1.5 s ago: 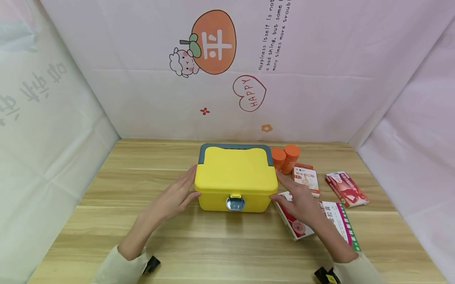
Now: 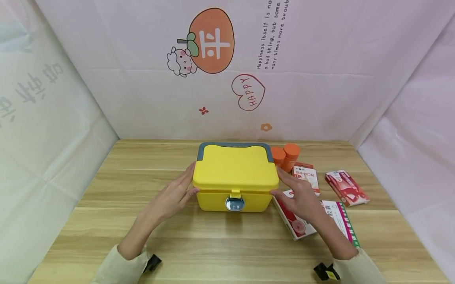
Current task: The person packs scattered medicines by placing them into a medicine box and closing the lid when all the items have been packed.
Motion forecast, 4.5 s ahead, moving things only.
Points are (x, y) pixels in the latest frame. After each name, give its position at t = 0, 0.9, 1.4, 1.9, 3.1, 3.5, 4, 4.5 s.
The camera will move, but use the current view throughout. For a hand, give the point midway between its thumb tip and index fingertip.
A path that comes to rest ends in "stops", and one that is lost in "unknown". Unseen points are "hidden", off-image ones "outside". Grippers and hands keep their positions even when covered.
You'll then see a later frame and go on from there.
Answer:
yellow medicine box lid: (235, 166) (235, 164) (235, 161) (236, 159) (236, 152) (237, 151) (237, 149) (238, 146)
left hand: (202, 176) (202, 171) (203, 167) (204, 163) (204, 156) (204, 156) (203, 154) (204, 147)
right hand: (277, 179) (277, 175) (278, 172) (278, 170) (280, 164) (281, 162) (280, 160) (281, 154)

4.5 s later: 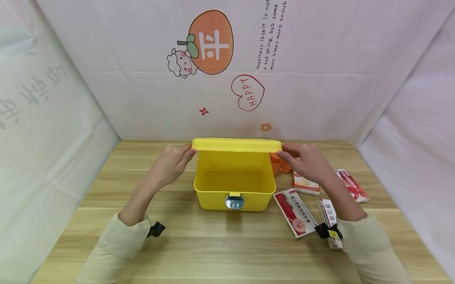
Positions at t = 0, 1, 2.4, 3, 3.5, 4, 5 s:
yellow medicine box lid: (237, 145) (237, 137) (237, 130) (237, 127) (237, 124) (237, 123) (236, 120)
left hand: (203, 147) (203, 139) (202, 132) (202, 129) (202, 128) (204, 132) (205, 129)
right hand: (280, 154) (280, 144) (281, 134) (281, 131) (279, 130) (277, 132) (276, 126)

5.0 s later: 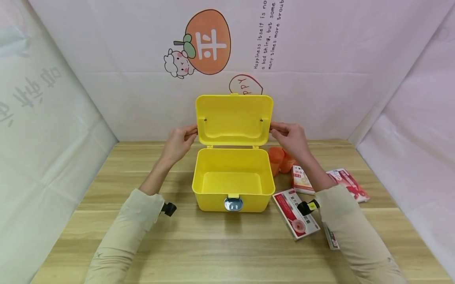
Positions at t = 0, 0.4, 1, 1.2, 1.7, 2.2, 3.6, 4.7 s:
yellow medicine box lid: (234, 121) (233, 120) (233, 123) (233, 125) (233, 131) (232, 137) stops
left hand: (203, 130) (204, 130) (205, 131) (206, 133) (206, 137) (205, 140) (204, 150) (208, 173)
right hand: (274, 126) (273, 127) (271, 128) (271, 130) (270, 135) (267, 138) (267, 148) (277, 157)

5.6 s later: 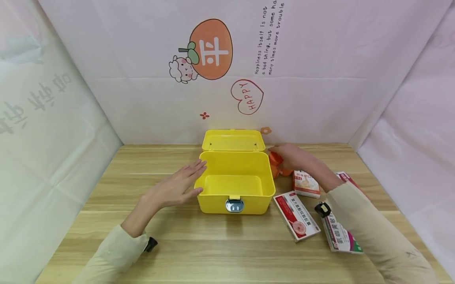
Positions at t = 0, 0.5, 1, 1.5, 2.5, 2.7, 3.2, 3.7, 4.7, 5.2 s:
orange medicine bottle: (275, 163) (276, 160) (280, 155) (287, 153) (288, 153) (284, 154) (274, 157) (263, 160) (244, 170) (235, 173)
right hand: (278, 160) (279, 156) (285, 153) (293, 148) (294, 150) (290, 151) (280, 153) (270, 156) (250, 167) (240, 170)

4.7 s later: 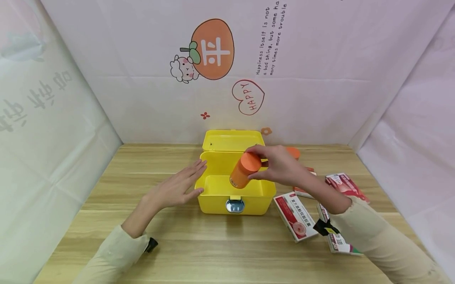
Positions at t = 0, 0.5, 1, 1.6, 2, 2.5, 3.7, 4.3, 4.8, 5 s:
orange medicine bottle: (245, 170) (236, 174) (228, 175) (220, 179) (216, 181) (212, 182) (210, 185) stops
right hand: (251, 167) (241, 171) (232, 171) (223, 176) (220, 179) (214, 180) (209, 186) (207, 187) (212, 187) (221, 181)

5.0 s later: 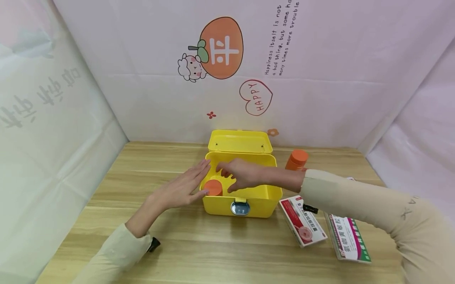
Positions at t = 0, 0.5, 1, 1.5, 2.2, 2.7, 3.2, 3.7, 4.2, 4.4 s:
right hand: (227, 183) (244, 170) (266, 158) (284, 153) (300, 152) (304, 156) (300, 159) (300, 160) (303, 159) (304, 159)

